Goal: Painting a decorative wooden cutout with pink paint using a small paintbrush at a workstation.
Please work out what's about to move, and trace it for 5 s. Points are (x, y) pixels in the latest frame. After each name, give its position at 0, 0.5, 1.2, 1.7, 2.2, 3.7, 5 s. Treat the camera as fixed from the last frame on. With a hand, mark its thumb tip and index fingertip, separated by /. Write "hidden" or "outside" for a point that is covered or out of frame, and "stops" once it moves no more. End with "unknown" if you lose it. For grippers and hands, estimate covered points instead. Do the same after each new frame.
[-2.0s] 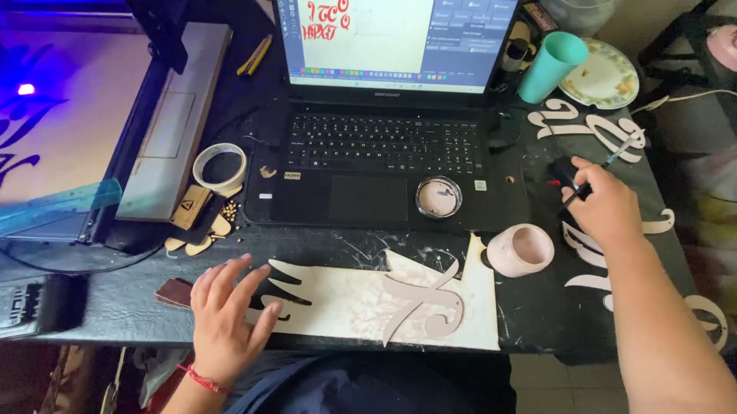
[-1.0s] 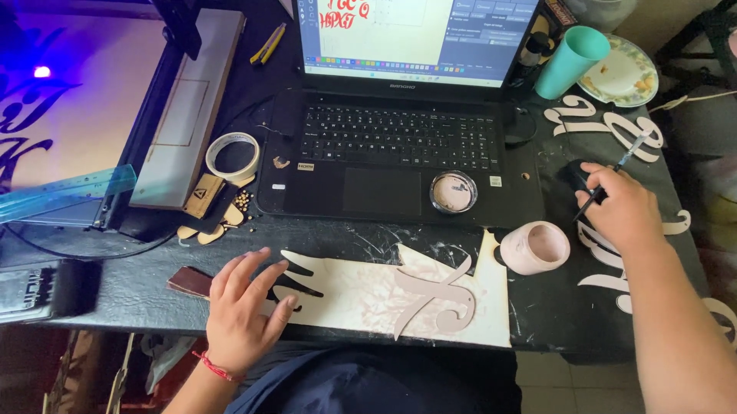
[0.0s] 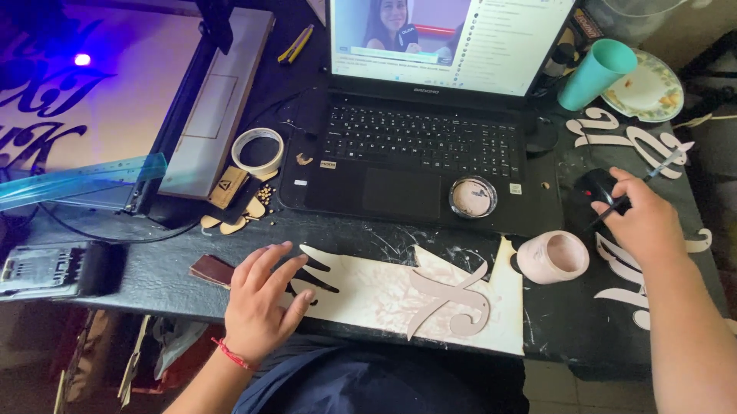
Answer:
small black-handled paintbrush: (637, 187) (638, 186) (636, 185) (649, 184) hidden (550, 298) (573, 286)
left hand: (312, 291)/(302, 259) (312, 291)/(304, 260) (314, 292)/(304, 260) (312, 293)/(304, 262) (410, 349)/(405, 315) (424, 340)/(419, 290) (422, 341)/(418, 294)
right hand: (597, 207)/(619, 203) (596, 204)/(619, 201) (592, 201)/(619, 198) (604, 192)/(629, 194) (711, 400)/(687, 350) (490, 290)/(497, 291) (503, 287)/(509, 290)

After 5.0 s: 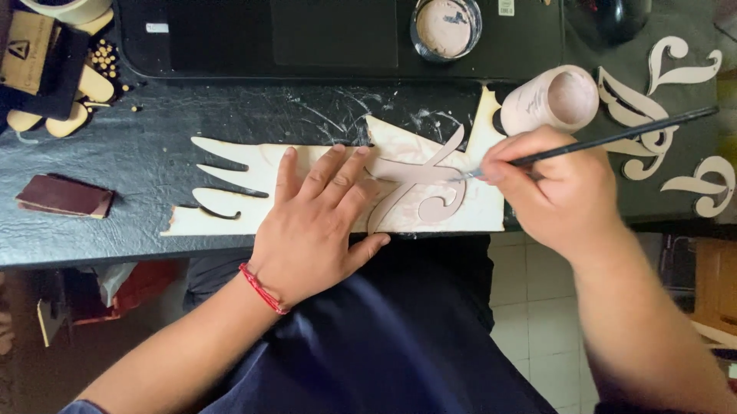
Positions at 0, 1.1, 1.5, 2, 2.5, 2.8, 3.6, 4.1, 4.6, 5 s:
small black-handled paintbrush: (585, 145) (567, 188) (564, 190) (568, 177) (565, 163) (559, 155) (563, 171) (485, 145) (524, 146) (505, 162)
right hand: (487, 159)/(495, 162) (507, 170)/(513, 183) (497, 174)/(501, 183) (499, 167)/(504, 177) (501, 155)/(509, 170) (491, 153)/(500, 167) (497, 163)/(505, 172) (427, 147)/(449, 167) (466, 145)/(480, 160) (470, 159)/(476, 172)

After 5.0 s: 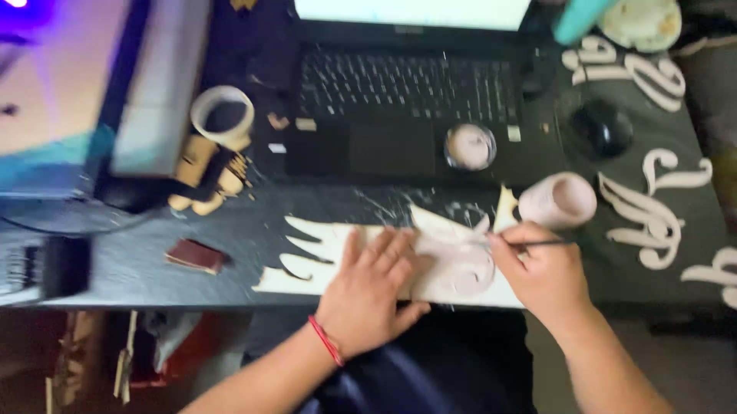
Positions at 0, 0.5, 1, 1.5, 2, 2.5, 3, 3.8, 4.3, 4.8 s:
small black-handled paintbrush: (524, 243) (643, 237) (672, 190) (657, 180) (645, 185) (655, 267) (610, 282) (604, 270) (603, 260) (595, 257)
right hand: (495, 239)/(501, 250) (657, 242)/(631, 265) (644, 186)/(663, 184) (612, 189)/(621, 185) (598, 188)/(605, 189) (637, 255)/(650, 256) (549, 268)/(558, 269) (544, 258)/(560, 263) (548, 248)/(564, 255) (530, 246)/(545, 252)

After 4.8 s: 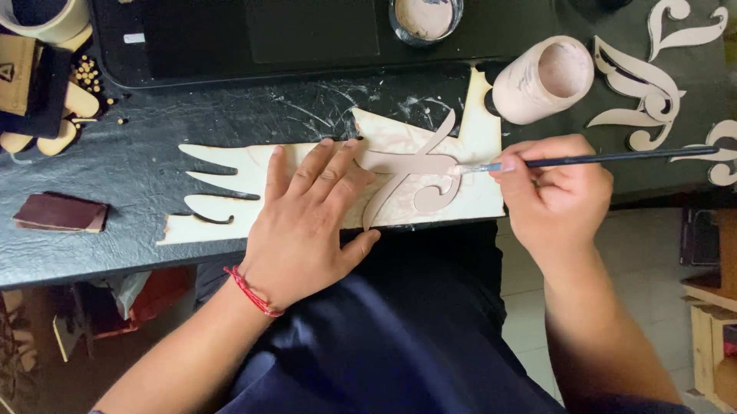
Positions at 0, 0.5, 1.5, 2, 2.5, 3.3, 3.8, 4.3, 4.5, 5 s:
small black-handled paintbrush: (585, 160) (588, 156) (602, 159) (576, 150) (570, 148) (573, 140) (579, 142) (584, 168) (599, 164) (596, 181)
right hand: (504, 154)/(522, 159) (507, 152)/(529, 158) (523, 153)/(543, 161) (498, 149)/(517, 153) (498, 149)/(512, 150) (492, 139)/(506, 145) (510, 143)/(521, 145) (513, 164)/(526, 168) (518, 154)/(538, 163) (516, 171)/(533, 176)

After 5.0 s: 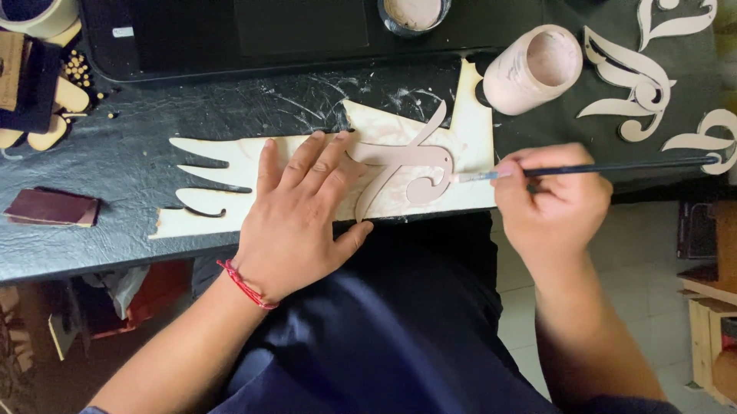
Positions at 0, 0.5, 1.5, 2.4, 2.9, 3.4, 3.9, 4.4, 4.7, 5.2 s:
small black-handled paintbrush: (585, 169) (556, 184) (490, 267) (533, 266) (557, 231) (553, 225) (535, 226) (516, 198) (529, 206) (488, 265)
right hand: (507, 161)/(523, 165) (496, 173)/(514, 177) (463, 225)/(475, 234) (494, 232)/(508, 225) (495, 207)/(502, 203) (485, 209)/(494, 207) (467, 212)/(476, 211) (449, 192)/(459, 191) (482, 188)/(497, 188) (460, 239)/(468, 247)

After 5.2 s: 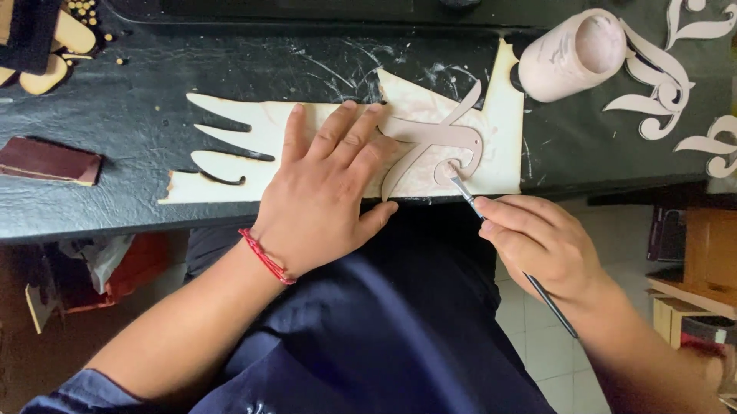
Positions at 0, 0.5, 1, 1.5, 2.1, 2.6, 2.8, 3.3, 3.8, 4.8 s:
small black-handled paintbrush: (511, 251) (542, 251) (602, 210) (600, 168) (597, 166) (621, 167) (604, 179) (625, 197) (612, 190) (568, 217)
right hand: (484, 224)/(492, 231) (504, 224)/(516, 228) (542, 193)/(550, 197) (518, 159)/(527, 160) (525, 157)/(537, 164) (551, 151)/(567, 158) (531, 151)/(542, 157) (531, 174)/(542, 176) (533, 179)/(535, 173) (492, 200)/(505, 198)

